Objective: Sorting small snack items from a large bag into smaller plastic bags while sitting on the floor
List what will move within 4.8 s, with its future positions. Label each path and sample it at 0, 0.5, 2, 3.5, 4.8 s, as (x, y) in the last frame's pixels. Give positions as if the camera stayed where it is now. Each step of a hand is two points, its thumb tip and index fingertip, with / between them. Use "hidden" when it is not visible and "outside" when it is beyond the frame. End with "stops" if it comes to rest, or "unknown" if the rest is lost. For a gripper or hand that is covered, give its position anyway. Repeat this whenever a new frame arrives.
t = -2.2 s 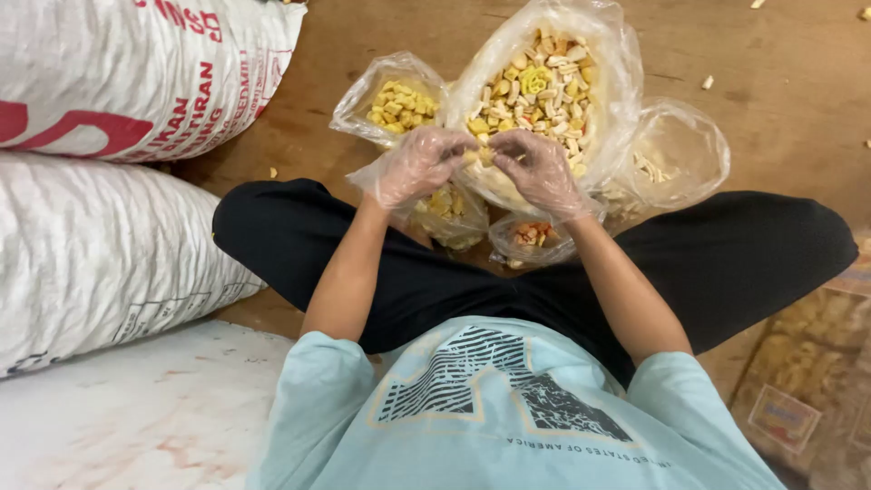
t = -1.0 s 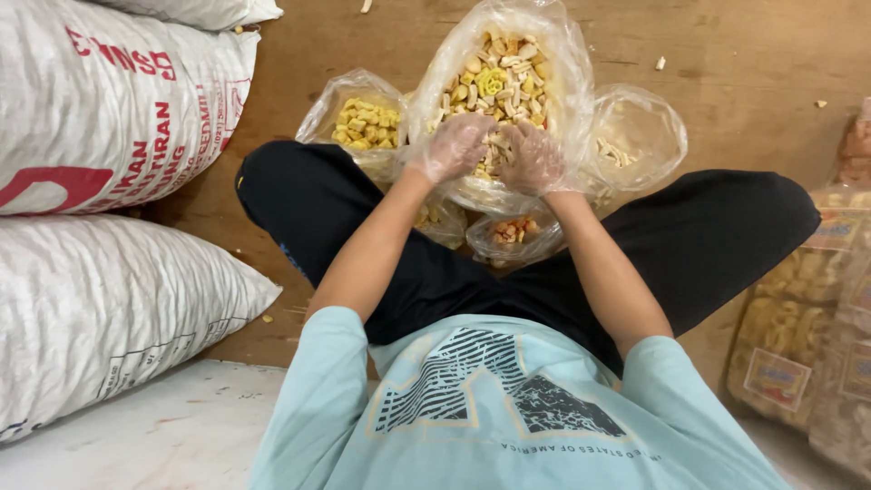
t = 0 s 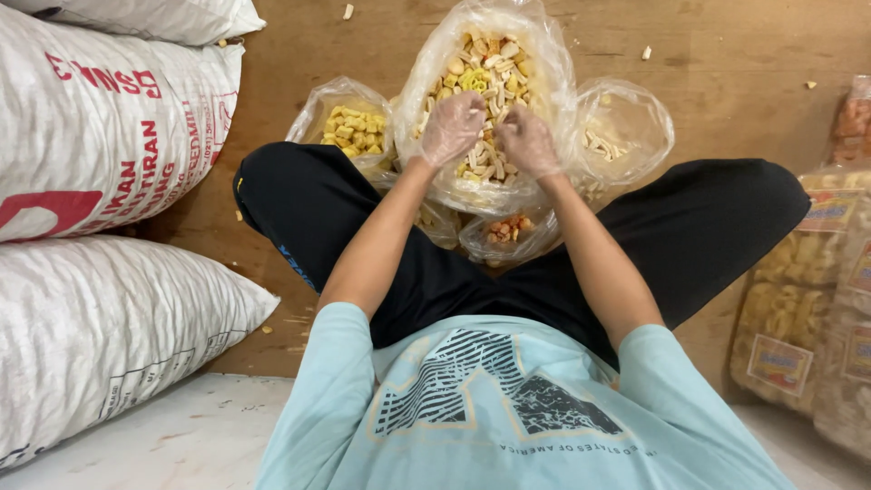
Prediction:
bunch of white snack sticks: hidden (498, 116) (487, 105) (611, 114) hidden
left hand: (483, 114)/(487, 109) (486, 108)/(490, 102) (489, 115)/(494, 105) (598, 120)/(603, 109) (627, 97)/(641, 94)
right hand: (491, 136)/(496, 127) (501, 114)/(508, 114) (482, 111)/(487, 99) (612, 109)/(617, 94) (671, 107)/(676, 90)

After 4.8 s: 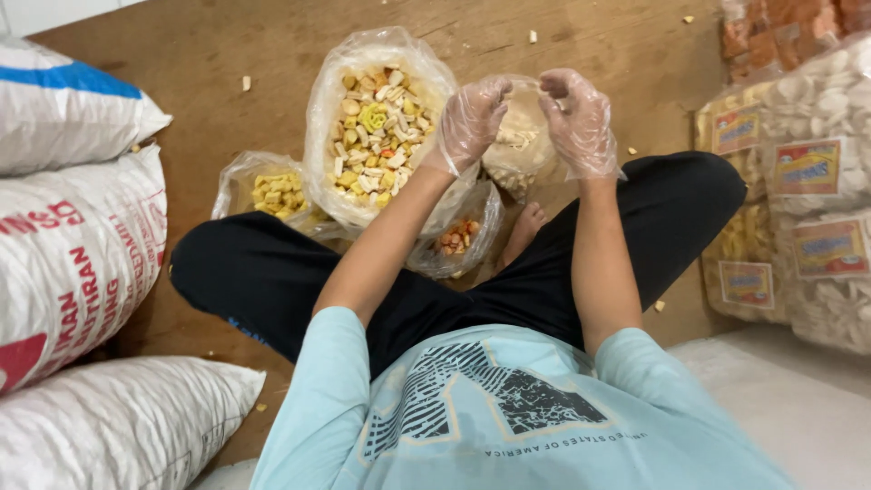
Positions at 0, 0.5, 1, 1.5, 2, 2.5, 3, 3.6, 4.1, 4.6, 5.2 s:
pale snack chips: hidden hidden hidden hidden hidden hidden (380, 153) (339, 246) hidden hidden hidden
left hand: (505, 96)/(516, 90) (370, 146)/(370, 120) (367, 153)/(372, 127) (377, 174)/(382, 162) (358, 142)/(363, 90) (365, 131)/(374, 141) (380, 158)/(382, 165) (338, 253)/(332, 248) (324, 253)/(321, 248) (360, 196)/(362, 188) (392, 170)/(399, 166)
right hand: (543, 95)/(541, 80) (418, 144)/(413, 137) (409, 144)/(396, 133) (408, 140)/(399, 135) (406, 143)/(402, 144) (410, 120)/(404, 124) (379, 158)/(376, 151) (344, 254)/(343, 244) (338, 254)/(333, 245) (387, 180)/(382, 176) (397, 163)/(398, 169)

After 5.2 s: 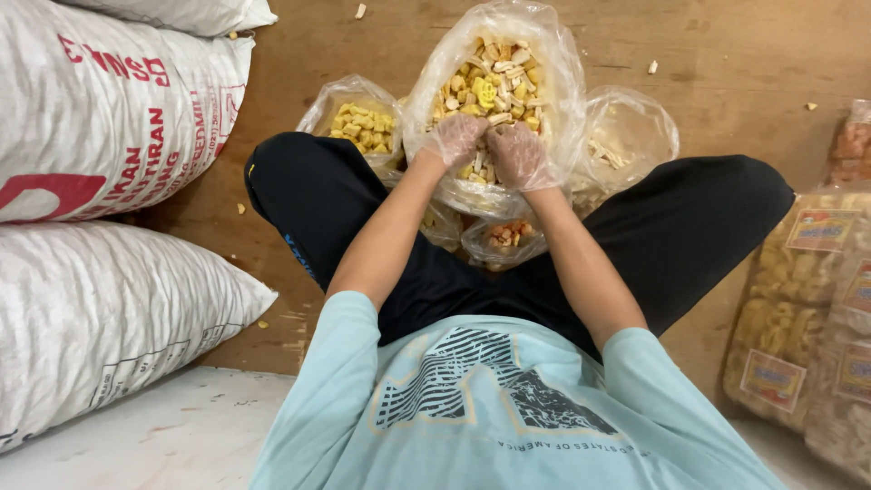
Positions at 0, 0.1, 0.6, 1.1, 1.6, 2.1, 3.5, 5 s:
left hand: (472, 145)/(479, 143) (473, 145)/(478, 144) (475, 139)/(475, 137) (464, 129)/(467, 108) (468, 142)/(472, 111) (466, 136)/(470, 105) (419, 199)/(423, 194) (464, 150)/(461, 152)
right hand: (487, 138)/(486, 144) (489, 133)/(488, 138) (527, 121)/(524, 120) (521, 118)/(521, 111) (516, 122)/(515, 117) (512, 127)/(513, 117) (420, 206)/(423, 192) (480, 174)/(477, 167)

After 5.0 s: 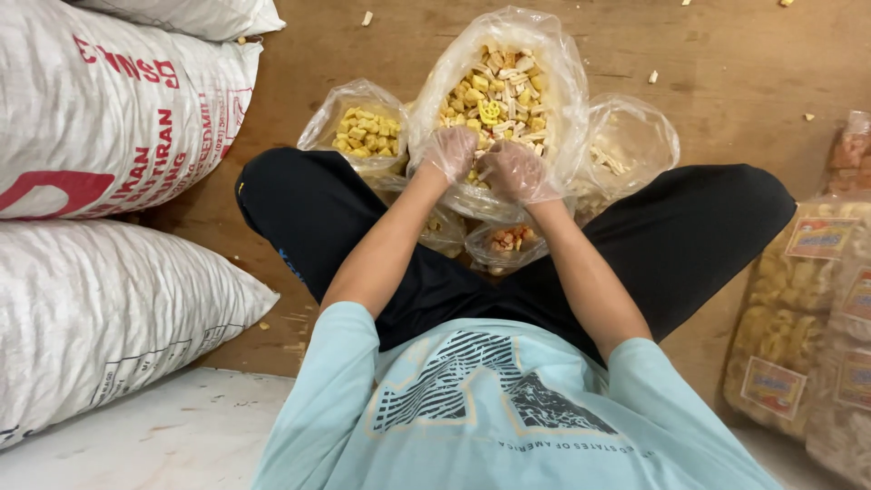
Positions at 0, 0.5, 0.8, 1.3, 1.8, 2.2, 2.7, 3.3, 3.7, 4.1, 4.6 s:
bunch of white snack sticks: hidden (491, 144) (519, 140) (630, 125) hidden hidden hidden hidden hidden hidden hidden
bunch of yellow snack puffs: hidden hidden hidden hidden hidden hidden hidden hidden (496, 143) (500, 127) (469, 127)
left hand: (465, 154)/(463, 157) (482, 151)/(485, 146) (522, 138)/(528, 129) (635, 128)/(638, 116) (642, 102)/(655, 101) (499, 114)/(510, 112) (474, 150)/(488, 130) (476, 150)/(477, 149) (480, 142)/(492, 133) (488, 126)/(501, 111) (464, 130)/(464, 111)
right hand: (481, 178)/(478, 171) (491, 154)/(495, 150) (522, 150)/(524, 132) (628, 130)/(632, 111) (677, 124)/(684, 105) (559, 133)/(557, 121) (510, 158)/(505, 141) (513, 159)/(510, 152) (506, 149)/(501, 143) (505, 132)/(507, 112) (474, 134)/(477, 116)

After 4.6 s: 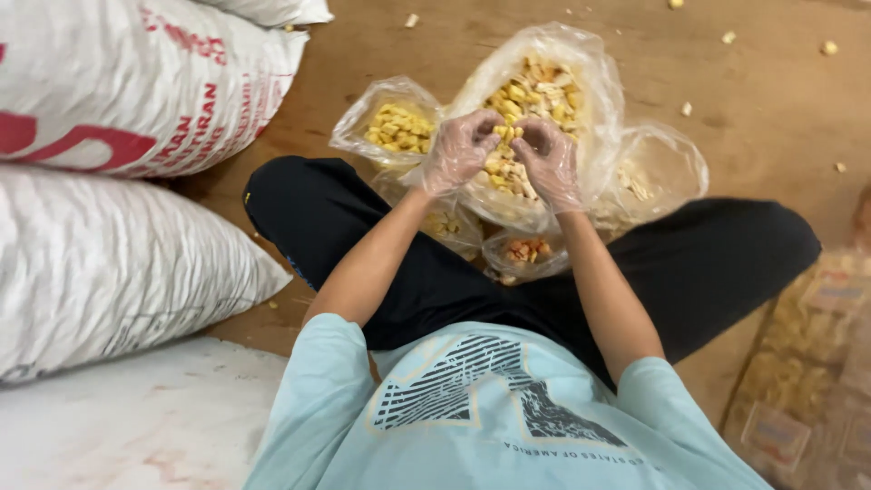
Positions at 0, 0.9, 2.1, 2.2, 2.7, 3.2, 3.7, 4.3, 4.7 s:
bunch of yellow snack puffs: hidden hidden hidden hidden (531, 135) (537, 129) (512, 125) (399, 91) hidden
left hand: (502, 135)/(506, 116) (377, 95)/(372, 78) (500, 157)/(506, 153) (496, 150)/(502, 148) (526, 141)/(532, 128) (530, 124)/(528, 110) (511, 123)/(508, 114) (392, 88)/(391, 81) (375, 87)/(371, 74)
right hand: (512, 139)/(517, 123) (414, 100)/(412, 95) (517, 162)/(513, 152) (518, 164)/(514, 150) (532, 145)/(532, 126) (531, 136)/(546, 118) (500, 137)/(517, 119) (397, 95)/(404, 86) (415, 96)/(417, 88)

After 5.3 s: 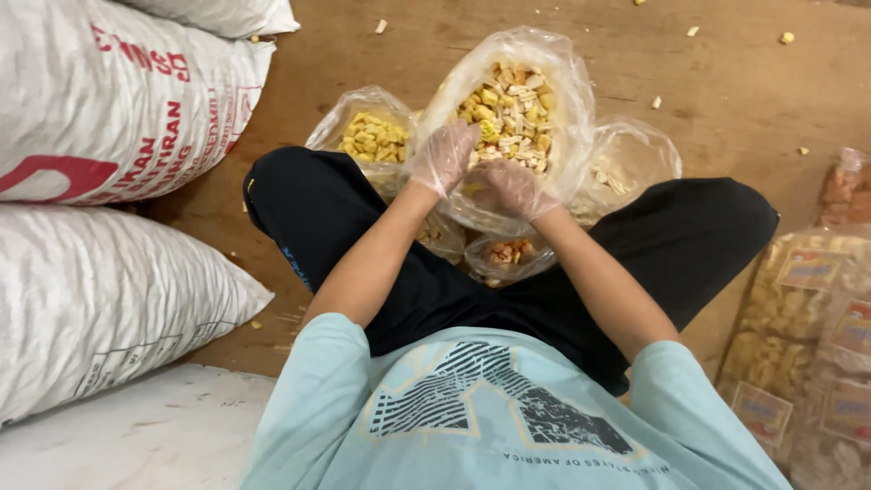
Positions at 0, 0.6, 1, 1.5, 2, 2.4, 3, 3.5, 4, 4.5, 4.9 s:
bunch of yellow snack puffs: hidden hidden hidden (506, 140) (508, 132) (514, 131) (439, 110) (348, 117) hidden hidden hidden
left hand: (469, 147)/(472, 148) (486, 164)/(475, 170) (504, 160)/(486, 164) (517, 145)/(515, 130) (512, 133)/(511, 121) (508, 138)/(511, 115) (429, 106)/(439, 97) (339, 116)/(327, 104) (446, 123)/(451, 117) (478, 155)/(473, 155) (492, 176)/(493, 166)
right hand: (468, 199)/(461, 183) (479, 203)/(477, 183) (471, 202)/(474, 182) (487, 148)/(491, 136) (508, 133)/(514, 113) (507, 135)/(510, 110) (439, 117)/(436, 101) (365, 109)/(351, 93) (472, 128)/(468, 122) (493, 193)/(502, 183) (514, 165)/(515, 153)

